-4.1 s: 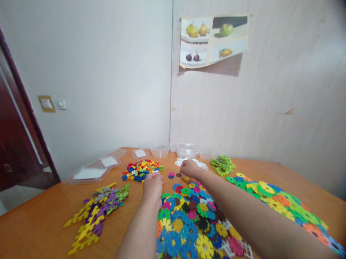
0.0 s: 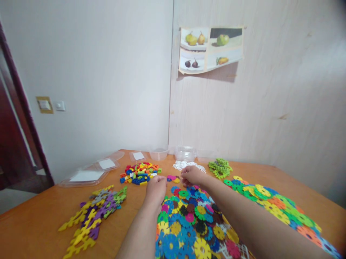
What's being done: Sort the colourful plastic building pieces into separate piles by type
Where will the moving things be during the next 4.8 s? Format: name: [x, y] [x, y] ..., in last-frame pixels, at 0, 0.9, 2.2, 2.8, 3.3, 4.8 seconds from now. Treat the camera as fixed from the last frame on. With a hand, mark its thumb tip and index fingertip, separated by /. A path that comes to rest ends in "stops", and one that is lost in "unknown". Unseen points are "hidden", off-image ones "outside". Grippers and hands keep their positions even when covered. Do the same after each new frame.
red flower disc: [178, 192] [178, 192] [178, 192] [182, 186] [184, 182] [269, 187]
right hand: [182, 178]/[182, 179] [189, 181]/[190, 186] [234, 183]/[237, 191] [175, 192]/[180, 187] [187, 179]/[189, 182] [270, 185]/[270, 190]

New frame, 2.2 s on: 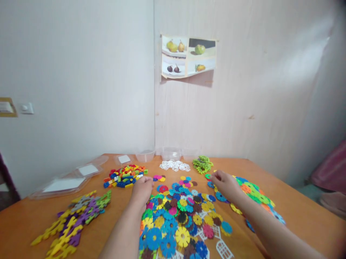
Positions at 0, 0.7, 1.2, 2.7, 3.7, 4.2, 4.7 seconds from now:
red flower disc: [163, 189] [166, 184] [169, 181] [239, 177] [243, 184] stops
right hand: [212, 177]/[215, 183] [161, 192]/[166, 186] [172, 178]/[174, 180] [240, 175]/[240, 180] [222, 184]/[222, 190] stops

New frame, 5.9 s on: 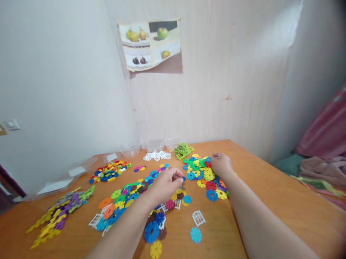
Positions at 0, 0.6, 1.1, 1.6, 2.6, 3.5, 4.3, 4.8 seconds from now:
white plastic window piece: [199, 218] [199, 217] [196, 207] [152, 153] hidden hidden hidden hidden
light blue flower disc: [196, 235] [196, 235] [196, 235] [196, 234] [196, 234] [134, 170] [136, 173] [136, 173]
left hand: [184, 181]/[184, 180] [204, 227]/[195, 214] [195, 211]/[195, 203] [161, 154]/[158, 154] [199, 248]/[198, 233] [135, 171]/[135, 169] [125, 166]/[125, 168] [127, 171]/[127, 175]
right hand: [212, 159]/[211, 158] [200, 159]/[200, 164] [196, 160]/[197, 167] [196, 158]/[195, 163] [193, 162]/[193, 167] [185, 169]/[185, 174] [161, 204]/[162, 200] [147, 245]/[140, 206]

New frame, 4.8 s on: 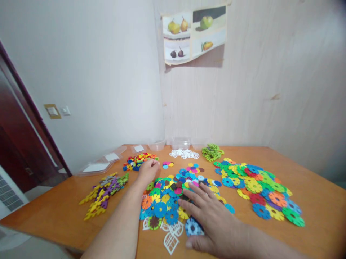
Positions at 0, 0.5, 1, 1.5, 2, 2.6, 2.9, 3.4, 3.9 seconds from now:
blue flower disc: hidden hidden hidden [202, 181] [244, 169] hidden hidden hidden hidden
left hand: [159, 163]/[159, 167] [159, 166]/[157, 172] [168, 167]/[166, 173] stops
right hand: [192, 247]/[179, 203] [203, 188]/[200, 184] [196, 202]/[199, 195] [205, 185]/[207, 189] [251, 166]/[248, 165] [222, 175]/[219, 178] [216, 183]/[217, 188] [204, 183]/[199, 183] [222, 187]/[224, 193]

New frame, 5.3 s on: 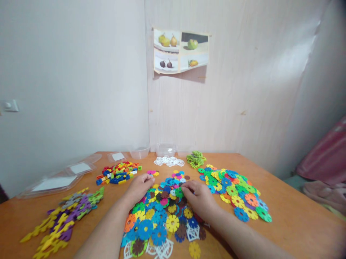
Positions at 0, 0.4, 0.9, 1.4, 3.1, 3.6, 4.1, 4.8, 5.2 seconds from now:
white lattice leaf piece: outside outside outside outside hidden [169, 181] hidden hidden hidden
green flower disc: [180, 192] [203, 170] hidden hidden hidden hidden hidden hidden hidden
right hand: [184, 188]/[182, 194] [208, 168]/[207, 173] [231, 167]/[232, 165] [181, 198]/[178, 198] unknown

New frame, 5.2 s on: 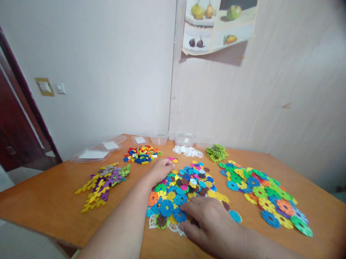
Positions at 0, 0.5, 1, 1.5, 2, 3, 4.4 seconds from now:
large blue flower disc: [180, 214] [221, 167] hidden hidden hidden hidden hidden
large blue flower disc: [167, 208] [167, 208] [167, 208] [167, 208] [168, 205] [251, 167] hidden
right hand: [185, 224]/[189, 224] [225, 167]/[226, 175] [252, 165]/[253, 170] [184, 204]/[179, 198] [175, 210]/[174, 210] [257, 163]/[256, 172] [183, 196]/[183, 202]

